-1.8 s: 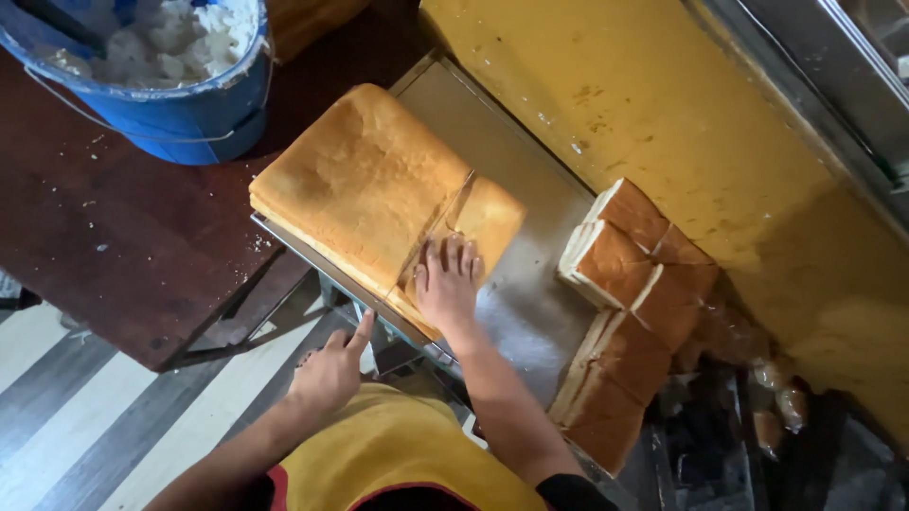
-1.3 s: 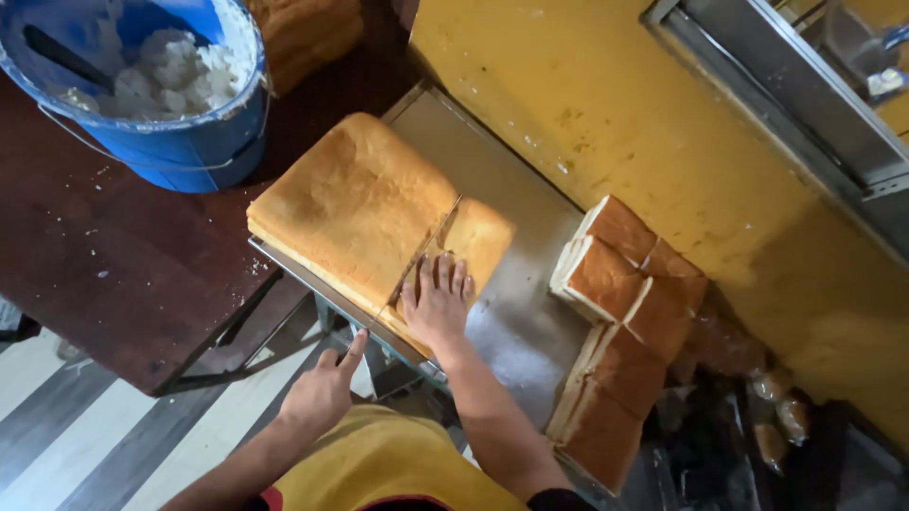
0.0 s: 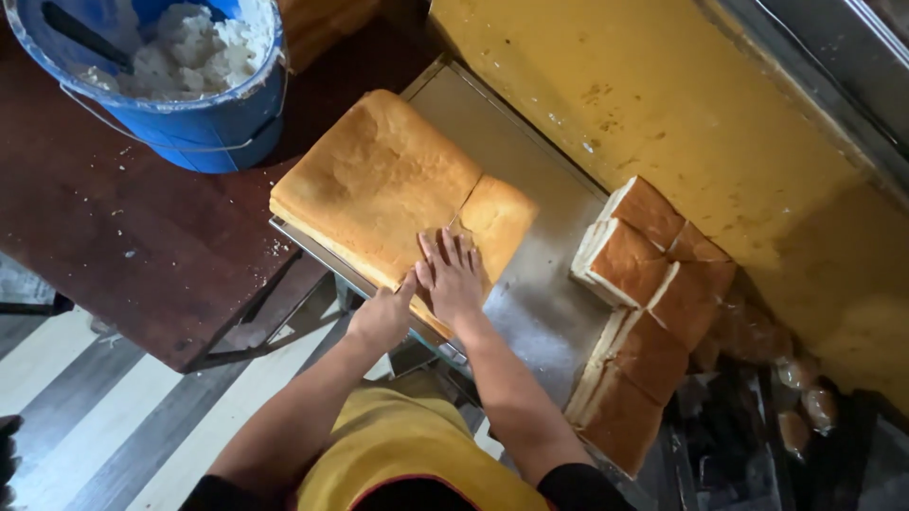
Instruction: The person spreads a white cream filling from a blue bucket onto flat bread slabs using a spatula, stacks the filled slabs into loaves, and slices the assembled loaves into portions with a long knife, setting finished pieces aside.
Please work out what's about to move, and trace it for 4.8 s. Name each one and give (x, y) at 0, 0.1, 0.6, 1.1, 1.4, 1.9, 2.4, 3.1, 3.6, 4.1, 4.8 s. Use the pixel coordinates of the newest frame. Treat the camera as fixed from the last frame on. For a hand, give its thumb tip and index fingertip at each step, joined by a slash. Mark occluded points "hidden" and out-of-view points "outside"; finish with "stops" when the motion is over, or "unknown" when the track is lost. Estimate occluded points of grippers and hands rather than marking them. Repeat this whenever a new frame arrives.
long knife: (430, 253) (422, 270) (409, 283) (402, 295) (405, 289) (403, 307) (401, 332) (396, 332) (350, 380) (429, 309) (409, 268)
left hand: (398, 320)/(406, 275) (384, 339)/(398, 287) (385, 331)/(394, 286) (384, 344)/(393, 297) (396, 331)/(398, 288) (389, 338)/(398, 301) (377, 383)/(391, 336) (371, 395)/(384, 341) (320, 468)/(317, 416) (377, 372)/(409, 330) (360, 365)/(355, 338)
right hand: (416, 270)/(424, 235) (417, 268)/(425, 234) (414, 270)/(423, 236) (413, 278)/(418, 243) (414, 277)/(420, 242) (418, 284)/(424, 252) (426, 298)/(433, 262) (426, 291)/(436, 257) (440, 278)/(448, 254) unknown

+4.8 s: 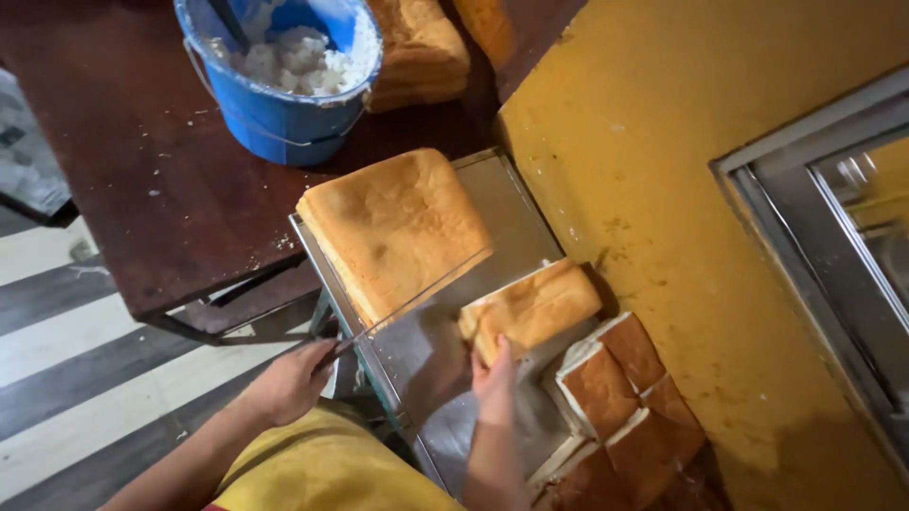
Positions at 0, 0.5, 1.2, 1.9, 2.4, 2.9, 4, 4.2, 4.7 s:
long knife: (409, 302) (395, 251) (407, 240) (407, 246) (411, 245) (404, 247) (398, 259) (350, 289) (344, 293)
left hand: (330, 374)/(336, 348) (325, 318)/(343, 272) (308, 318)/(331, 270) (303, 327)/(330, 283) (303, 323)/(331, 281) (304, 318)/(334, 276) (328, 306)/(359, 264) (279, 339)/(320, 295) (287, 334)/(321, 294)
right hand: (504, 340)/(501, 334) (443, 405)/(461, 408) (413, 383)/(423, 375) (397, 267)/(427, 251) (397, 269)/(425, 252) (396, 268)/(422, 253) (393, 255)/(418, 235) (378, 255)/(395, 233) (366, 261)/(379, 237)

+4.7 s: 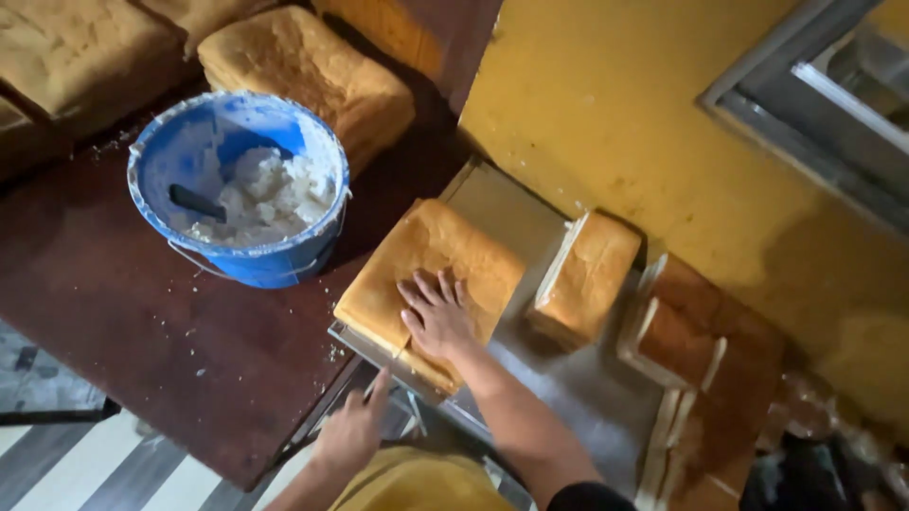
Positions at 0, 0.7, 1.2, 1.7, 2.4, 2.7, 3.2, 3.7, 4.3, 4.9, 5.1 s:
long knife: (402, 349) (408, 332) (400, 341) (394, 354) (363, 408) (395, 349) (405, 342) (411, 189) (417, 139) (386, 158) (391, 235)
large layered bread slab: (429, 291) (429, 291) (429, 291) (429, 291) (429, 291) (429, 291) (429, 291) (403, 258) (434, 220) (474, 158) (474, 158)
oblong layered bread piece with cracked top: (585, 280) (585, 280) (585, 280) (585, 280) (585, 280) (585, 280) (585, 280) (585, 280) (585, 280) (595, 259) (593, 276)
oblong layered bread piece: hidden hidden hidden hidden hidden (462, 302) (484, 310) (463, 292) (484, 256) (529, 184) (529, 184)
left hand: (376, 412)/(384, 362) (387, 387)/(394, 339) (379, 395)/(390, 347) (368, 414)/(379, 366) outside/(321, 472) (372, 397)/(381, 370) (360, 424)/(357, 387) (370, 299)/(371, 289) (403, 252)/(403, 245) (423, 278)/(424, 273) (403, 341)/(404, 337)
right hand: (406, 313)/(404, 284) (405, 308)/(401, 279) (401, 312)/(398, 282) (403, 312)/(400, 281) (402, 312)/(400, 281) (466, 293)/(507, 270) (489, 326)/(510, 311) (472, 318)/(501, 297) (495, 277)/(515, 270) (638, 185)/(639, 192) (640, 201)/(651, 197)

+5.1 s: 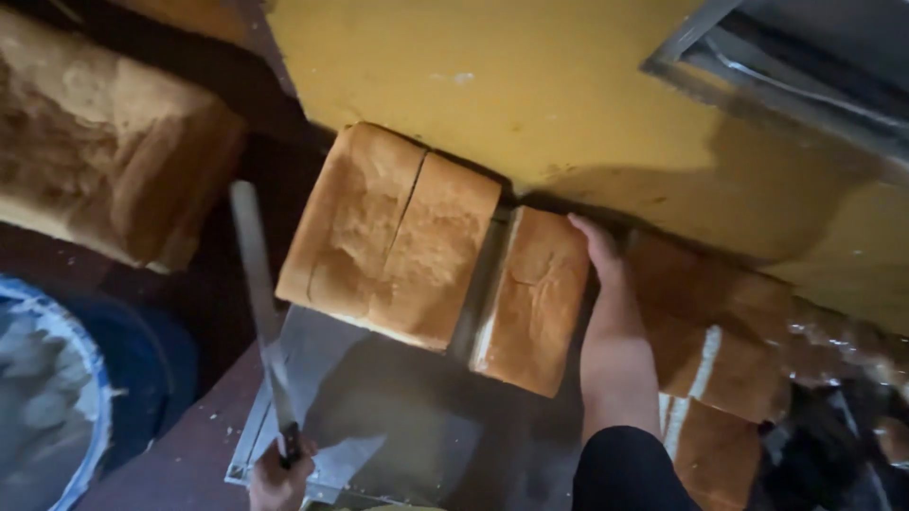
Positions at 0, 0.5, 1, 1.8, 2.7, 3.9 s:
long knife: (264, 312) (213, 331) (349, 275) (257, 330) (439, 454) (418, 510)
oblong layered bread piece with cracked top: (531, 299) (459, 386) (436, 376) (418, 390) stops
left hand: (308, 453)/(308, 446) (282, 488)/(283, 479) (337, 430)/(350, 405) (331, 487)/(316, 479) outside outside
right hand: (574, 213)/(589, 198) (551, 360)/(542, 353) (518, 411)/(508, 404) (503, 429)/(538, 396) (444, 465)/(451, 425) (412, 473)/(394, 439)

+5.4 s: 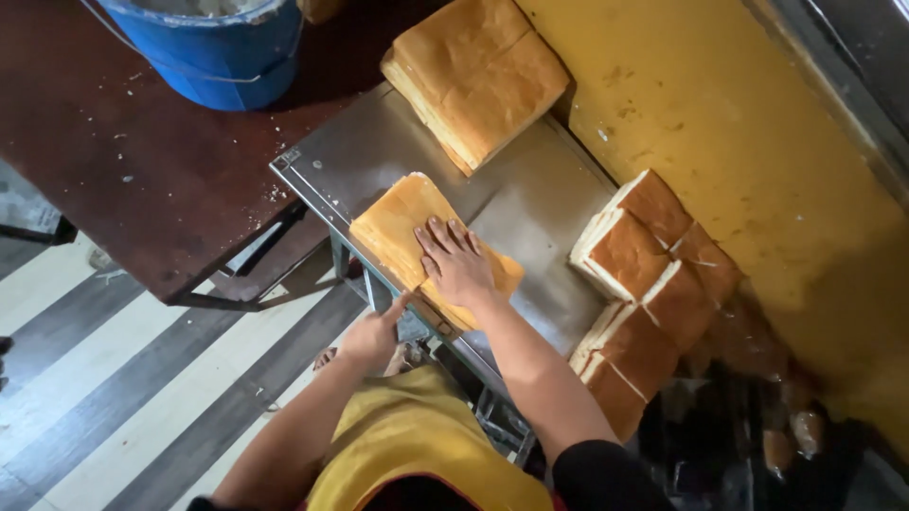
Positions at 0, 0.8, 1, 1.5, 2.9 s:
long knife: (429, 277) (401, 271) (412, 237) (462, 294) (503, 271)
left hand: (391, 327)/(405, 292) (357, 318)/(370, 286) (365, 309)/(377, 281) (391, 368)/(408, 330) (413, 336)/(440, 302)
right hand: (425, 257)/(420, 226) (484, 275)/(492, 275) (494, 304)/(495, 307) (499, 306)/(488, 303) (481, 291)/(504, 269)

